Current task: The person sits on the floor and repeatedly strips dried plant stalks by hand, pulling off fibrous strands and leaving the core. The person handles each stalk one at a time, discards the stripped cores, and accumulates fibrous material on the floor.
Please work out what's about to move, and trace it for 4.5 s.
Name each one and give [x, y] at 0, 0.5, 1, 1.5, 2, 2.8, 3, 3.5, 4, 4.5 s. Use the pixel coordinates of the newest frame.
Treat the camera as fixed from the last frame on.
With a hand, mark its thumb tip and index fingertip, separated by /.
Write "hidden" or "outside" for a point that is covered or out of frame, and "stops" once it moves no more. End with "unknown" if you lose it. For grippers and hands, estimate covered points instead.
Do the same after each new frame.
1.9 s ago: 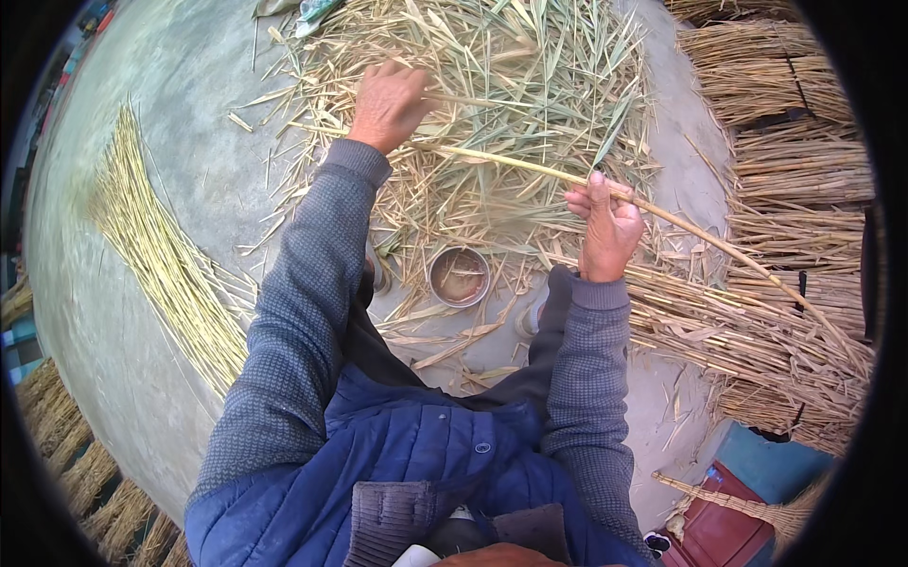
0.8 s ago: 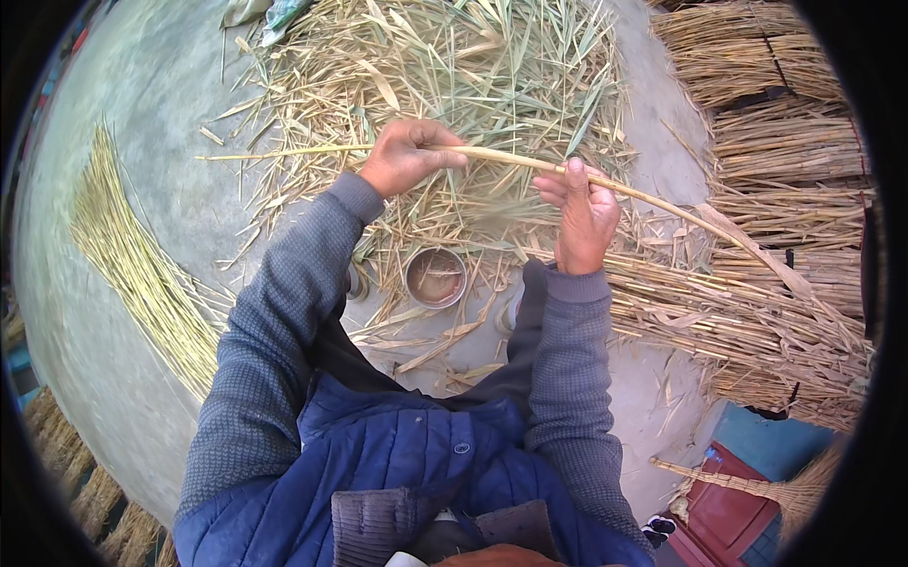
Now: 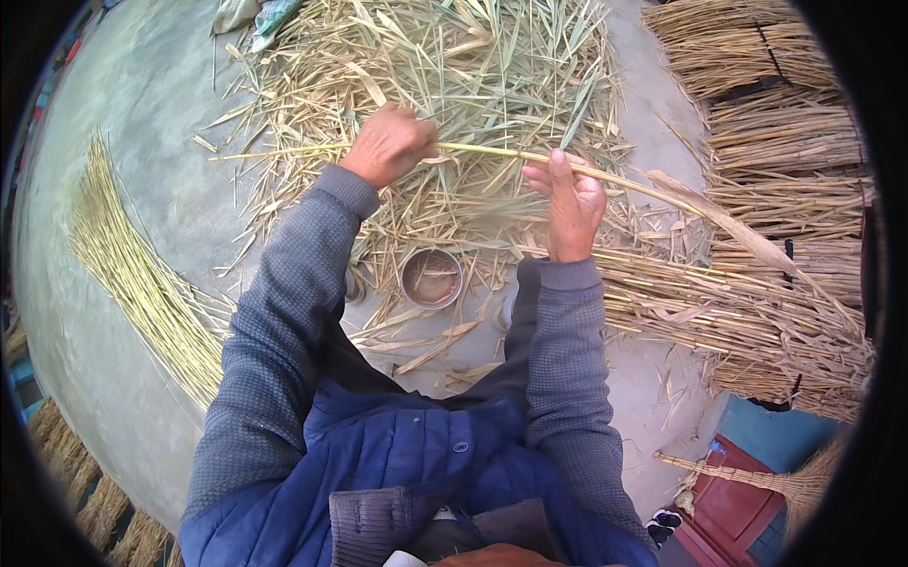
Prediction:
long leafy reed stalk: [560, 163] [516, 159] [536, 169] [538, 156] [535, 159] [532, 161] [536, 159] [520, 156] [518, 159] [510, 152]
left hand: [431, 155]/[422, 142] [497, 167]/[485, 156] [474, 167]/[471, 157] [441, 145]/[440, 140] [435, 151]/[426, 125] [469, 169]/[460, 143] [439, 151]/[426, 143] [481, 160]/[475, 143] [478, 128]/[470, 123] [436, 135]/[432, 132]
right hand: [562, 151]/[550, 154] [565, 159]/[552, 156] [559, 175]/[563, 164] [559, 170]/[558, 162] [570, 162]/[560, 159] [532, 160]/[519, 156] [571, 157]/[564, 152] [555, 150]/[546, 155] [550, 147]/[540, 158] [562, 148]/[552, 158]

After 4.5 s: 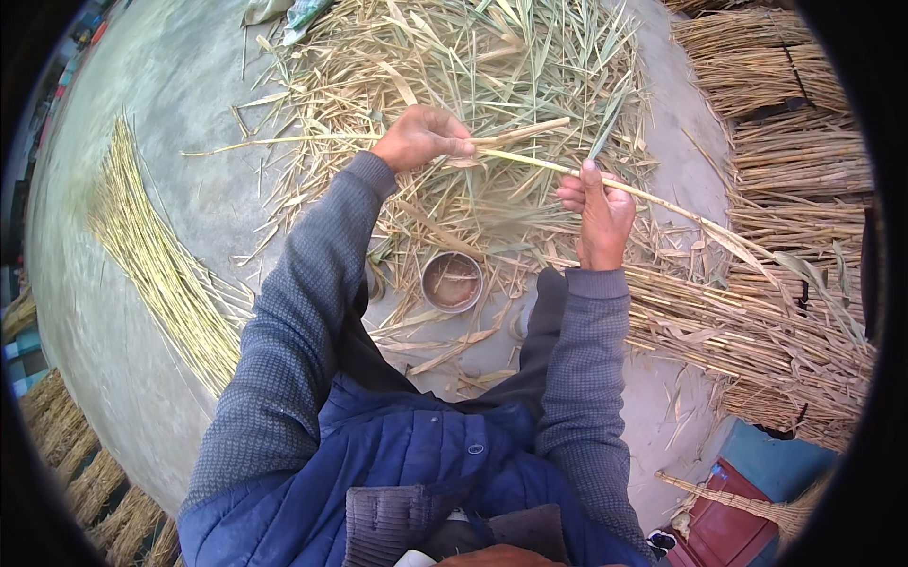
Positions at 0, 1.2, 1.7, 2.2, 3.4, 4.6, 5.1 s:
long leafy reed stalk: [539, 163] [517, 163] [521, 171] [517, 166] [526, 156] [509, 164] [491, 142]
left hand: [467, 141]/[463, 137] [514, 174]/[506, 163] [515, 168]/[504, 155] [461, 105]/[452, 107] [536, 170]/[528, 160] [478, 124]/[465, 107] [482, 147]/[472, 136]
right hand: [591, 162]/[581, 171] [574, 168]/[552, 163] [578, 179]/[564, 171] [605, 182]/[590, 181] [598, 169]/[583, 168] [572, 172]/[567, 169] [604, 177]/[586, 176]

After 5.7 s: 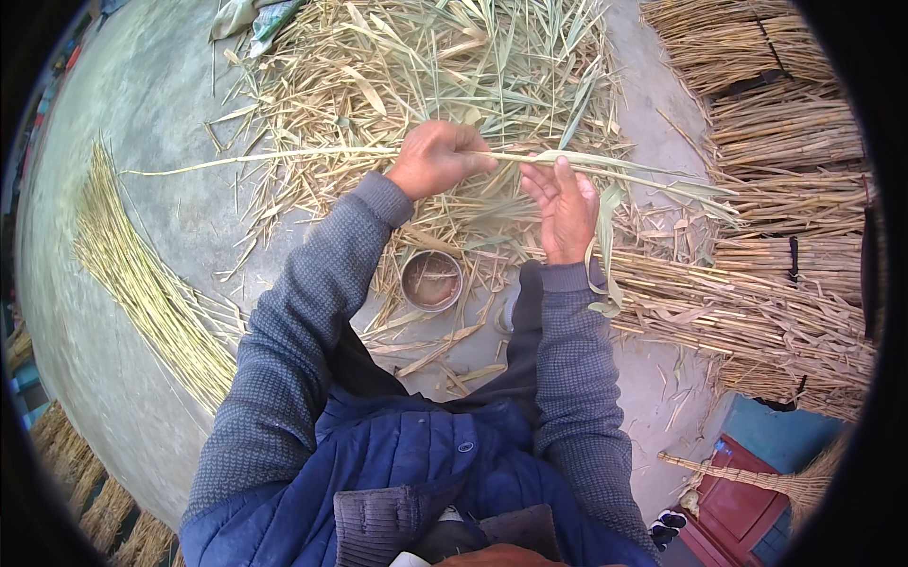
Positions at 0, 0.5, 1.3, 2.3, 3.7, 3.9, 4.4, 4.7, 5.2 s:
long leafy reed stalk: [454, 153] [454, 153] [460, 135] [468, 146] [437, 154] [418, 155] [418, 150] [409, 155] [406, 142]
left hand: [492, 165]/[480, 157] [484, 145]/[476, 142] [461, 153]/[454, 130] [498, 156]/[492, 147] [488, 162]/[477, 149] [454, 156]/[438, 149] [479, 144]/[470, 133] [401, 72]/[397, 74] [482, 158]/[473, 153]
right hand: [564, 158]/[548, 159] [559, 160]/[541, 163] [592, 165]/[578, 170] [579, 160]/[571, 157] [550, 148]/[535, 159] [578, 152]/[566, 154] [561, 152]/[555, 150] [574, 157]/[569, 154] [575, 159]/[561, 167]

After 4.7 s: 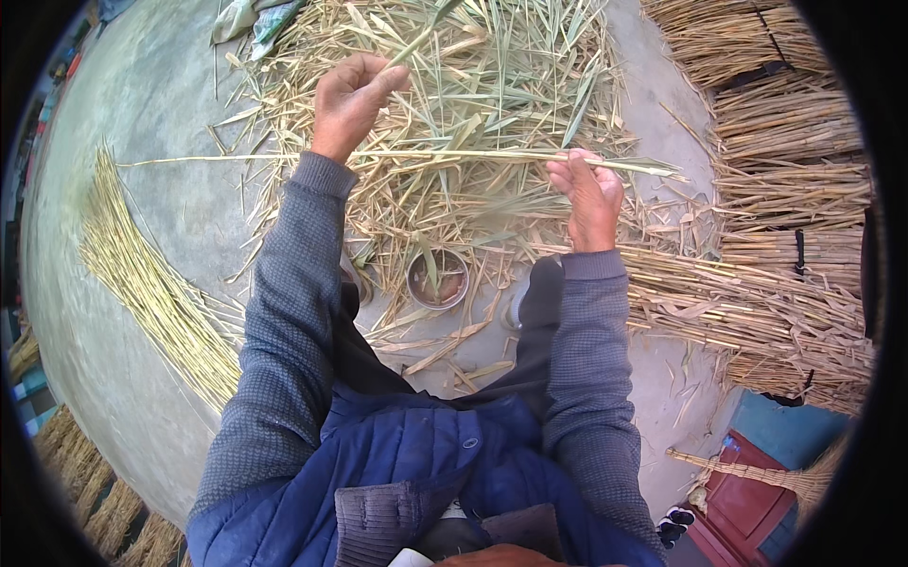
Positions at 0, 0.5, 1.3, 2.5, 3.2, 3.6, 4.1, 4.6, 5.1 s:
long leafy reed stalk: [411, 153] [408, 140] [283, 213] [261, 208] [209, 227] [187, 356] [204, 213] [204, 213] hidden
broad green reed leaf: [431, 269] [431, 269] [431, 269] [431, 269] [431, 269] [431, 269] [437, 261] [478, 168] [486, 166]
left hand: [401, 70]/[397, 73] [484, 154]/[476, 149] [435, 99]/[422, 92] [341, 200]/[329, 193] [263, 241]/[257, 239] [200, 394]/[200, 382] [365, 229]/[364, 211] [358, 249]/[357, 229] [364, 255]/[363, 228]
right hand: [577, 151]/[571, 148] [577, 153]/[564, 162] [568, 168]/[553, 169] [451, 260]/[451, 257] [385, 218]/[386, 225] [453, 270]/[457, 274] [429, 279]/[434, 281] [454, 191]/[458, 196] [444, 247]/[444, 244]

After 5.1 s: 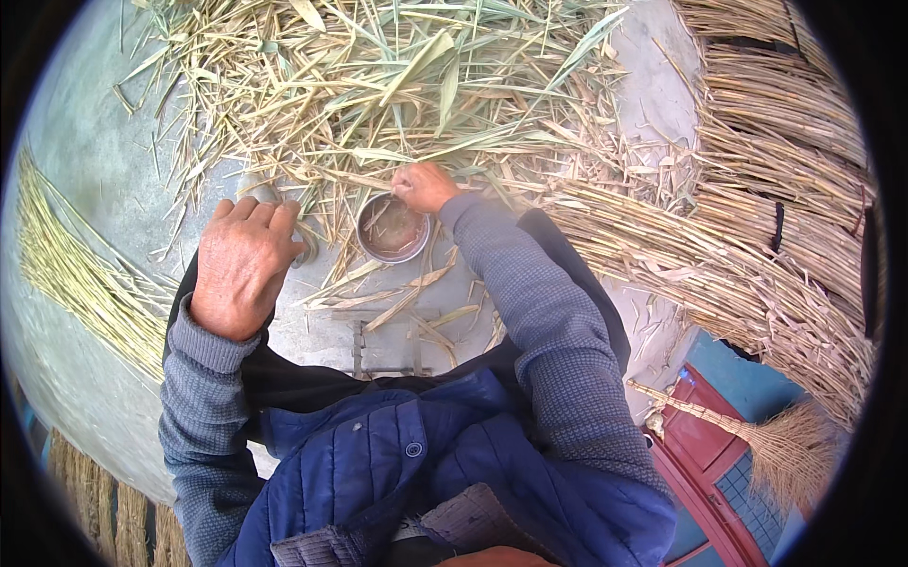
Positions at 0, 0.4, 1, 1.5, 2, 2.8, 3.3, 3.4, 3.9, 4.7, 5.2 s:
left hand: [302, 248]/[295, 211] [306, 270]/[305, 219] [305, 274]/[310, 227] [319, 275]/[320, 230] [320, 285]/[322, 230] [319, 287]/[319, 233] [324, 253]/[329, 212] [336, 243]/[336, 210] [378, 217]/[389, 182] [389, 198]/[393, 172] [388, 204]/[392, 176]
right hand: [398, 191]/[398, 186] [397, 114]/[403, 111] [440, 62]/[441, 65] [403, 194]/[403, 190] [402, 190]/[398, 187] [388, 235]/[385, 232] [458, 100]/[459, 94] [541, 90]/[544, 85] [667, 258]/[671, 259] [686, 275]/[683, 281] [689, 263]/[695, 273]

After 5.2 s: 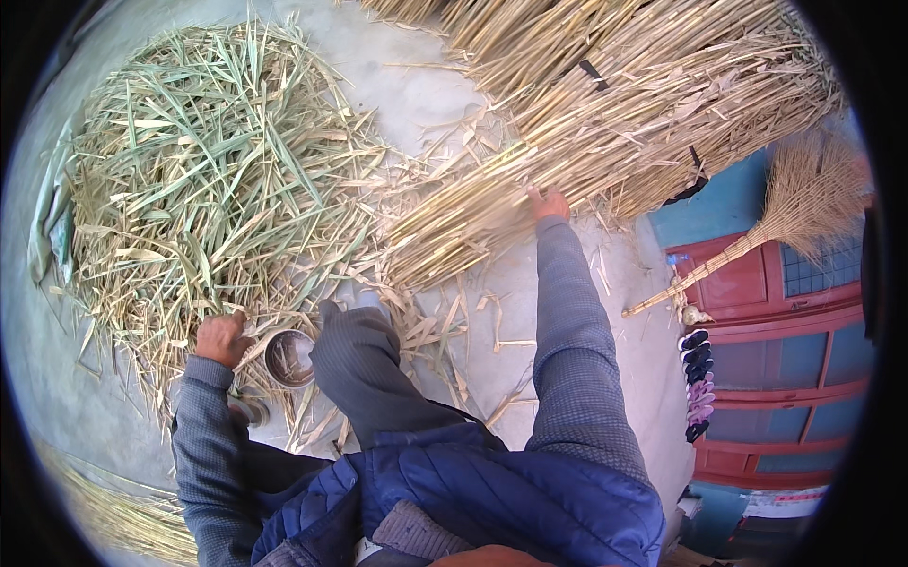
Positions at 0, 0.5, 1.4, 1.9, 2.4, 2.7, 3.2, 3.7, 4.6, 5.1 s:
thin dry reed stalk: [560, 181] [586, 179] [534, 126] [269, 124] [254, 175] [235, 189] [249, 175] [237, 189] [226, 202] [244, 185]
left hand: [251, 343]/[239, 325] [258, 344]/[246, 324] [252, 317]/[235, 308] [170, 275]/[165, 268] [168, 274]/[165, 278] [183, 273]/[177, 276] [177, 283]/[168, 288] [181, 270]/[182, 272] [147, 326]/[142, 319] [112, 320]/[116, 318]
right hand: [528, 188]/[547, 188] [574, 181]/[585, 178] [521, 125]/[521, 125] [251, 144]/[263, 150] [226, 221]/[227, 201] [203, 218]/[202, 211] [212, 198]/[221, 196] [210, 200]/[218, 195] [237, 164]/[251, 162] [254, 149]/[266, 151]

